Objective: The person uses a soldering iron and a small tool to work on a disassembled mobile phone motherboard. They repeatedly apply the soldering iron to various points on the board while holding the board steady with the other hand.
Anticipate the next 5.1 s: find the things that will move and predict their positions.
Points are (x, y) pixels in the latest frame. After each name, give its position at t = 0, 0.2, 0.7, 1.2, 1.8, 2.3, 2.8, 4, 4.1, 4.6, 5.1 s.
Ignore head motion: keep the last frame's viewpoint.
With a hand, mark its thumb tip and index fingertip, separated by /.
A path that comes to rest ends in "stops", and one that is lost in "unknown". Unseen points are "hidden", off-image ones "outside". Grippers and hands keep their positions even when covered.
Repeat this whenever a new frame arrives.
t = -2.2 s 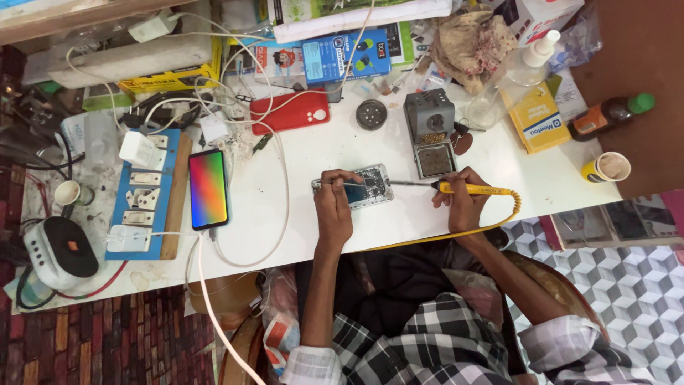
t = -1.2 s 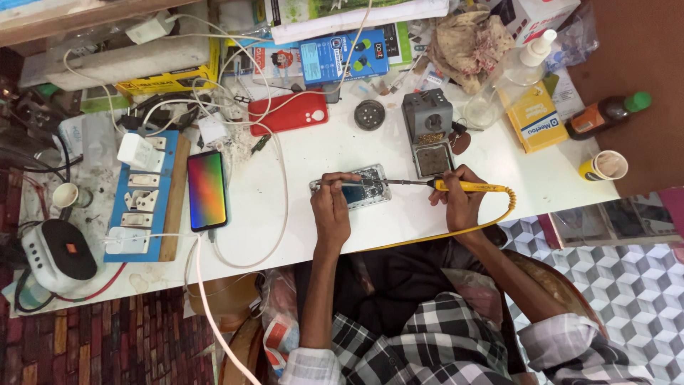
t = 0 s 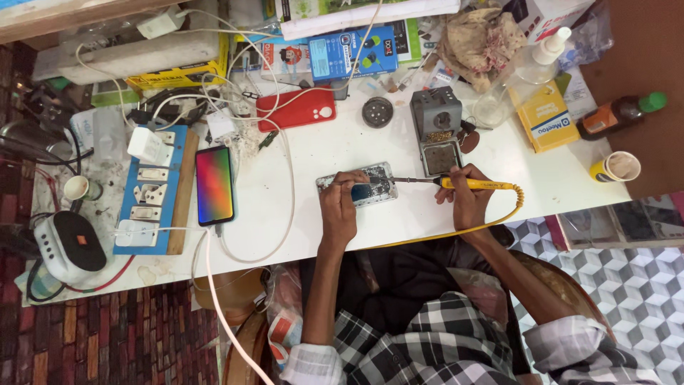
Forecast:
yellow soldering iron: (449, 183) (450, 185) (447, 183) (447, 177) (452, 169) (454, 170) (452, 171) (452, 176) (451, 177) (452, 180) (433, 189)
disassembled phone with exposed motherboard: (358, 186) (358, 186) (358, 186) (364, 179) (363, 182) (378, 190) (379, 193) (378, 200) (380, 198) (376, 188) (373, 181)
thin metal tweezers: (344, 183) (343, 183) (343, 182) (343, 183) (333, 181) (340, 170) (346, 159) (337, 190) (340, 188) (340, 191) (322, 194)
left hand: (348, 177)/(362, 181) (346, 177)/(360, 181) (341, 177)/(357, 178) (333, 177)/(352, 170) (349, 185)/(326, 182) (362, 192)/(355, 209) (349, 172)/(340, 159) (356, 197)/(321, 180) (355, 199)/(320, 186) (366, 201)/(334, 188) (318, 183)/(329, 176)
right hand: (455, 169)/(450, 182) (456, 170)/(455, 187) (455, 167)/(450, 185) (454, 169)/(444, 171) (471, 167)/(453, 163) (472, 169)/(456, 162) (468, 169)/(454, 164) (478, 168)/(458, 172) (476, 169)/(457, 173) (484, 168)/(456, 177) (452, 183)/(430, 183)

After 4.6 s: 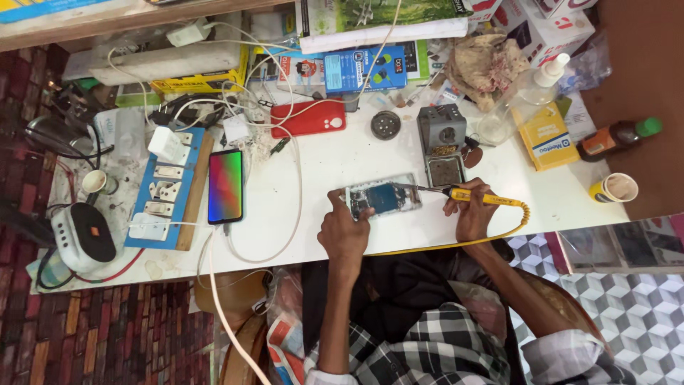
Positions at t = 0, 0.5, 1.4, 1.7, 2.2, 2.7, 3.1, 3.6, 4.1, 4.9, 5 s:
yellow soldering iron: (457, 194) (438, 201) (437, 201) (435, 202) (434, 197) (434, 192) (435, 194) (436, 191) (433, 191) (430, 194) (431, 197)
thin metal tweezers: (347, 199) (331, 200) (339, 203) (336, 203) (337, 198) (332, 199) (333, 199) (331, 200) (331, 199) stops
left hand: (372, 209)/(342, 195) (327, 189)/(338, 183) (337, 200)/(349, 198) (335, 197)/(345, 190) (335, 193)/(346, 182) (328, 192)/(337, 182) (330, 197)/(340, 186) (333, 195)/(343, 191) (329, 195)/(341, 192) (333, 191)/(345, 189) (337, 193)/(347, 191)
right hand: (488, 184)/(461, 191) (457, 196)/(436, 195) (454, 195)/(434, 197) (455, 197)/(432, 198) (434, 198)/(433, 191) (444, 182)/(436, 192) (443, 184)/(435, 196) (448, 186)/(435, 187) (442, 182)/(432, 190) stops

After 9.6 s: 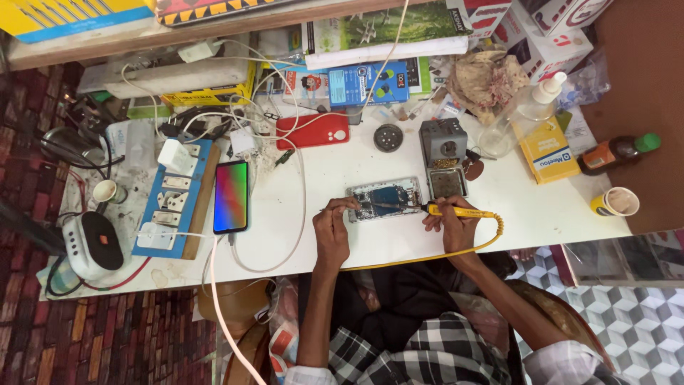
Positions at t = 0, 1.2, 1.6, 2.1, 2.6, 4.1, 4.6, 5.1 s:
yellow soldering iron: (434, 210) (437, 214) (435, 214) (435, 210) (434, 209) (445, 202) stops
thin metal tweezers: (339, 209) (337, 209) (336, 208) (337, 209) (338, 209) (328, 201) (364, 164) hidden
left hand: (339, 204)/(352, 208) (338, 203)/(353, 207) (336, 202)/(352, 206) (338, 202)/(354, 205) (340, 203)/(353, 208) (323, 195)/(342, 202) (374, 170)/(372, 170) (372, 216)/(343, 205)
right hand: (445, 201)/(437, 210) (443, 204)/(442, 215) (443, 204)/(441, 214) (444, 199)/(439, 209) (443, 197)/(437, 209) (453, 195)/(450, 206) (464, 196)/(455, 200) (460, 197)/(454, 203)

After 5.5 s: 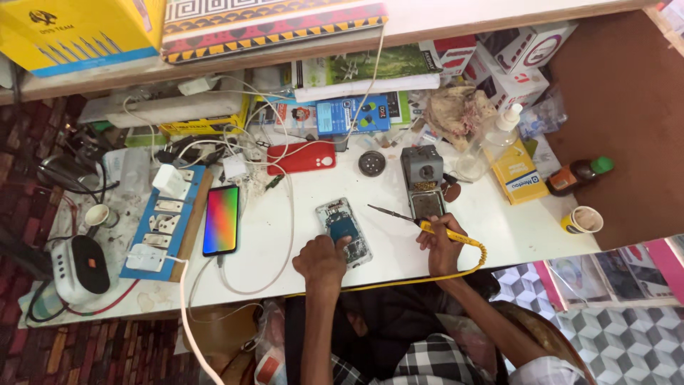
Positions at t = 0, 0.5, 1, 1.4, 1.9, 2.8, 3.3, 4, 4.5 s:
disassembled phone with exposed motherboard: (343, 232) (351, 215) stops
thin metal tweezers: hidden hidden hidden (307, 214) (302, 224) (321, 224) (316, 222) (317, 227) (319, 228)
left hand: (347, 235)/(330, 253) (352, 218)/(335, 231) (341, 231)/(331, 229) (288, 207)/(306, 201) (298, 216)/(305, 206) (321, 221)/(330, 213) (316, 218)/(325, 214) (316, 221)/(327, 220) (321, 223)/(328, 225)
right hand: (435, 217)/(430, 228) (439, 215)/(432, 223) (439, 217)/(433, 212) (425, 224)/(422, 215) (430, 222)/(420, 225) (427, 223)/(419, 233) (429, 222)/(418, 229) stops

